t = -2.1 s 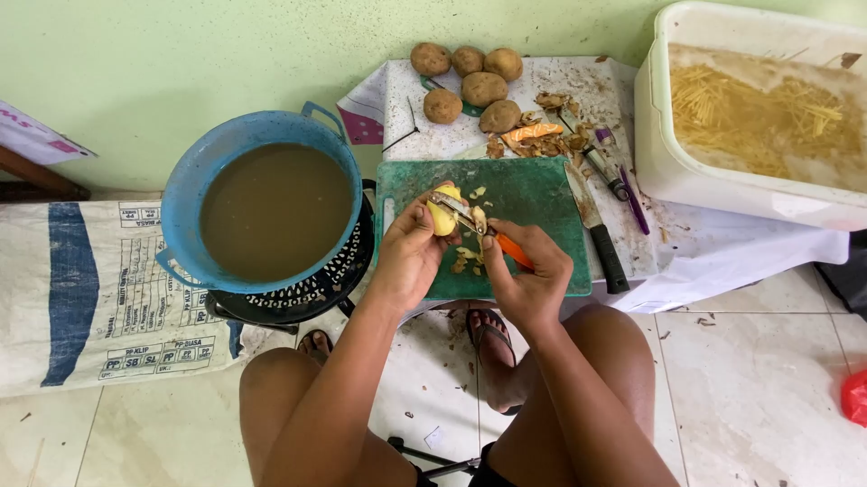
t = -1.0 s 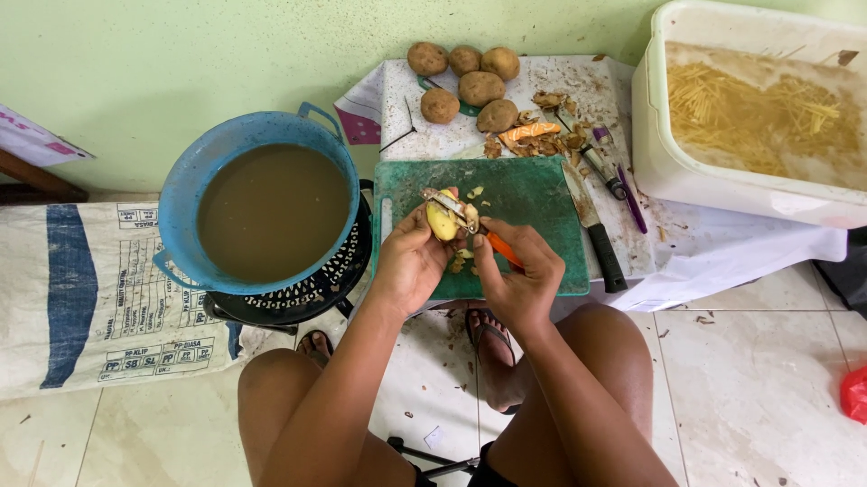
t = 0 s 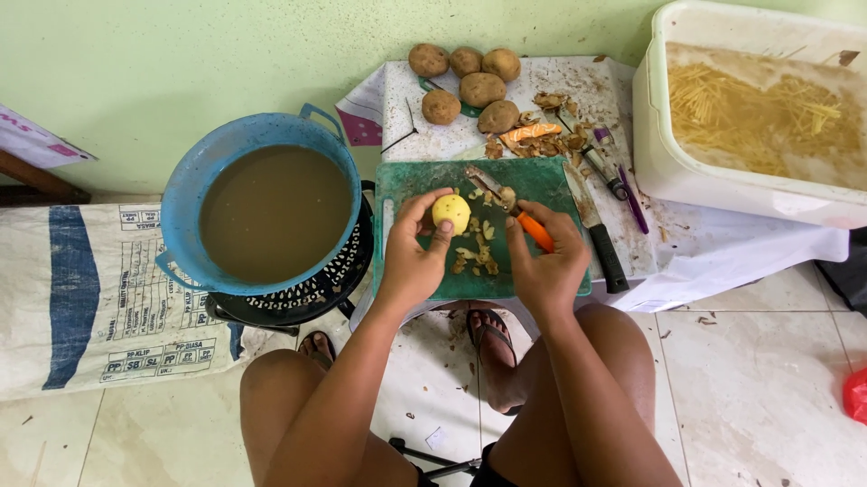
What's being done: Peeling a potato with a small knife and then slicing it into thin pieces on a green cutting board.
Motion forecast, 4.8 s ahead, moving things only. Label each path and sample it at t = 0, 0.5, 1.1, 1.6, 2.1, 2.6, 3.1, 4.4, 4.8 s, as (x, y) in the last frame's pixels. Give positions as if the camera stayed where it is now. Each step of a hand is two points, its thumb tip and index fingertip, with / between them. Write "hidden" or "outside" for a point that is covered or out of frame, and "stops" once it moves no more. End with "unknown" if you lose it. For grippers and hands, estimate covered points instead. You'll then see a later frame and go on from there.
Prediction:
left hand: (450, 219)/(451, 190) (454, 227)/(456, 202) (447, 223)/(442, 202) (501, 238)/(503, 200) (495, 241)/(503, 202) (492, 242)/(502, 200) (481, 240)/(489, 210) (482, 240)/(485, 197) (489, 238)/(495, 201)
right hand: (514, 218)/(522, 201) (528, 230)/(531, 211) (524, 223)/(532, 204) stops

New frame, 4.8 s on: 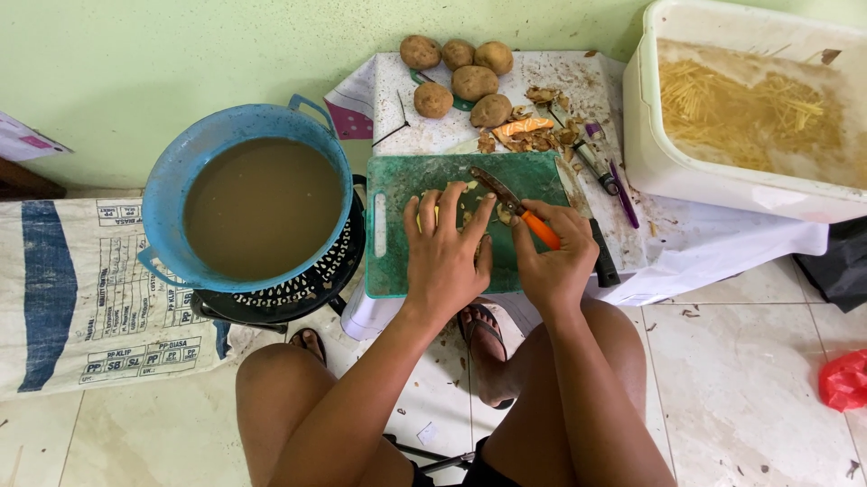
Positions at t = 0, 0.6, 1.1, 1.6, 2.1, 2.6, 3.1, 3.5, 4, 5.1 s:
peeled yellow potato: (433, 218) (433, 218) (433, 218) (432, 221) (433, 222) (437, 223) (433, 199) (426, 196) (419, 190) (400, 180)
orange-handled peeler: (520, 210) (505, 211) (516, 210) (534, 208) (534, 210) (529, 212) (516, 244) (511, 273) (525, 256) (537, 194)
small bunch of potato peelings: (474, 235) (474, 235) (474, 235) (474, 235) (474, 235) (474, 235) (474, 235) (474, 235) (475, 228) (510, 170)
left hand: (485, 234)/(492, 196) (483, 240)/(487, 204) (477, 233)/(475, 200) (465, 214)/(457, 212) (447, 235)/(419, 205) (446, 245)/(439, 208) (451, 214)/(423, 181) (427, 193)/(417, 169) (423, 194)/(404, 156) (414, 185)/(381, 144)
right hand: (518, 219)/(526, 200) (506, 222)/(509, 205) (517, 219)/(520, 203) (535, 216)/(538, 200) (538, 215)/(536, 200) (533, 217)/(532, 203) (508, 247)/(511, 234) (515, 277)/(511, 267) (527, 262)/(526, 251) (537, 201)/(540, 192)

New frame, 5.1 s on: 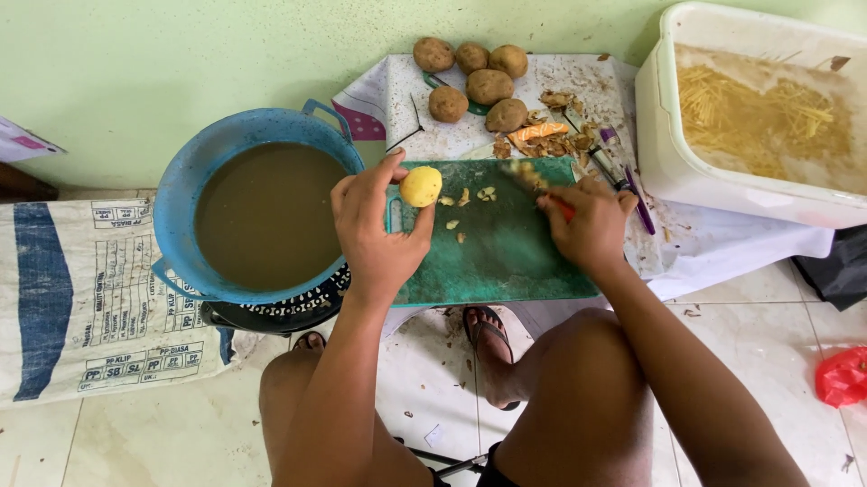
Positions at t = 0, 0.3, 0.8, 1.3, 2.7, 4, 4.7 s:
peeled yellow potato: (420, 187) (417, 185) (420, 185) (425, 186) (431, 190) (458, 211) (456, 197)
orange-handled peeler: (546, 198) (545, 189) (505, 207) (526, 221) (554, 196) (569, 198) (576, 198)
small bunch of potato peelings: (526, 176) (558, 153) stops
left hand: (430, 190)/(401, 150) (427, 188)/(398, 149) (432, 191)/(402, 150) (440, 195)/(405, 149) (450, 204)/(408, 153) (484, 232)/(457, 191) (465, 216)/(449, 165)
right hand: (546, 204)/(548, 195) (542, 196)/(545, 189) (505, 213)/(510, 205) (519, 223)/(524, 216) (545, 199)/(548, 192) (560, 193)/(563, 190) (610, 248)/(634, 240)

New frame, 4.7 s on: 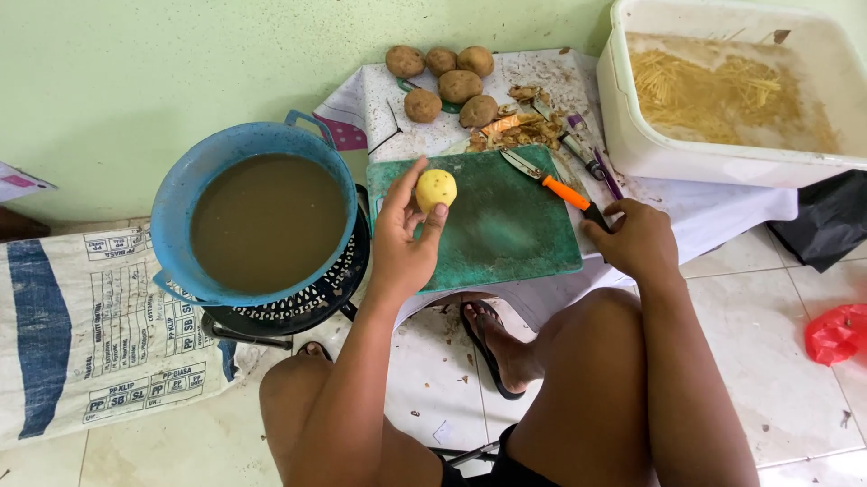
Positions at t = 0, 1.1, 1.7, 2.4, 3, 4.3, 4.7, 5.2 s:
peeled yellow potato: (435, 191) (415, 198) (417, 197) (419, 199) stops
black-handled knife: (585, 203) (495, 251) (491, 256) (493, 255) (503, 245) (500, 256) stops
left hand: (444, 206)/(425, 160) (398, 184)/(423, 171) (401, 184)/(426, 172) (409, 192)/(428, 180) (410, 193)/(423, 177) (403, 191)/(427, 168) (404, 191)/(431, 173) (407, 194)/(431, 175)
right hand: (588, 228)/(610, 219) (509, 275)/(497, 256) (508, 277)/(492, 256) (507, 274)/(493, 257) (527, 265)/(508, 241) (510, 276)/(500, 255) stops

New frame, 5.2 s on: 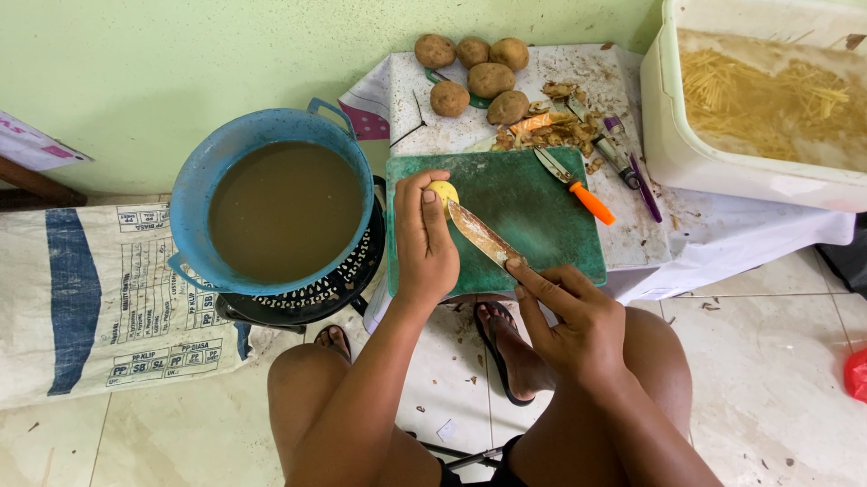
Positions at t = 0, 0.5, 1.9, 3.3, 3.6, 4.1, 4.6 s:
left hand: (421, 191)/(450, 172) (430, 193)/(453, 172) (427, 192)/(452, 170) (428, 191)/(444, 156) (428, 190)/(444, 156) stops

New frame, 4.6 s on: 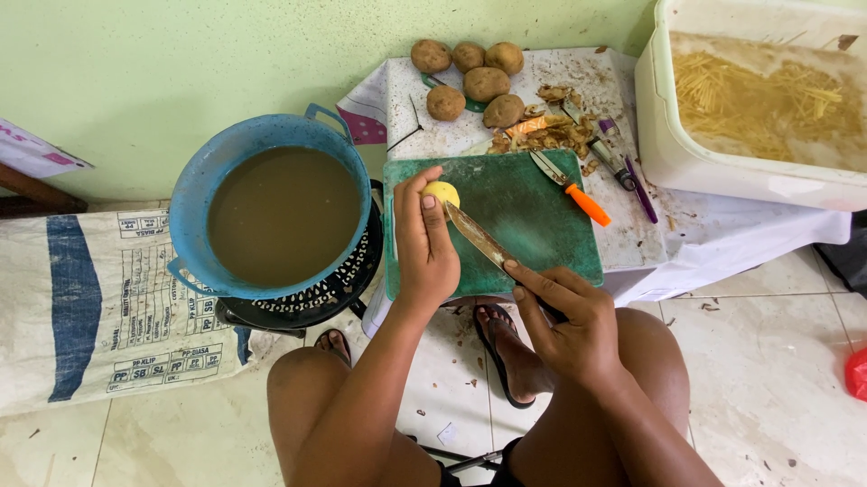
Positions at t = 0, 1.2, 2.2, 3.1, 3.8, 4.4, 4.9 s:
black-handled knife: (507, 264) (515, 261) (515, 262) (517, 262) (526, 253) (511, 259) (511, 258)
left hand: (425, 196)/(442, 166) (429, 200)/(433, 159) (433, 198)/(444, 169) (432, 197)/(441, 170) (439, 188)/(441, 178) (434, 186)/(430, 179) (441, 189)/(431, 180)
right hand: (523, 289)/(509, 267) (537, 281)/(520, 253) (528, 287)/(515, 265) (532, 288)/(517, 265) (540, 277)/(529, 254) (527, 285)/(514, 261) (527, 283)/(514, 261)

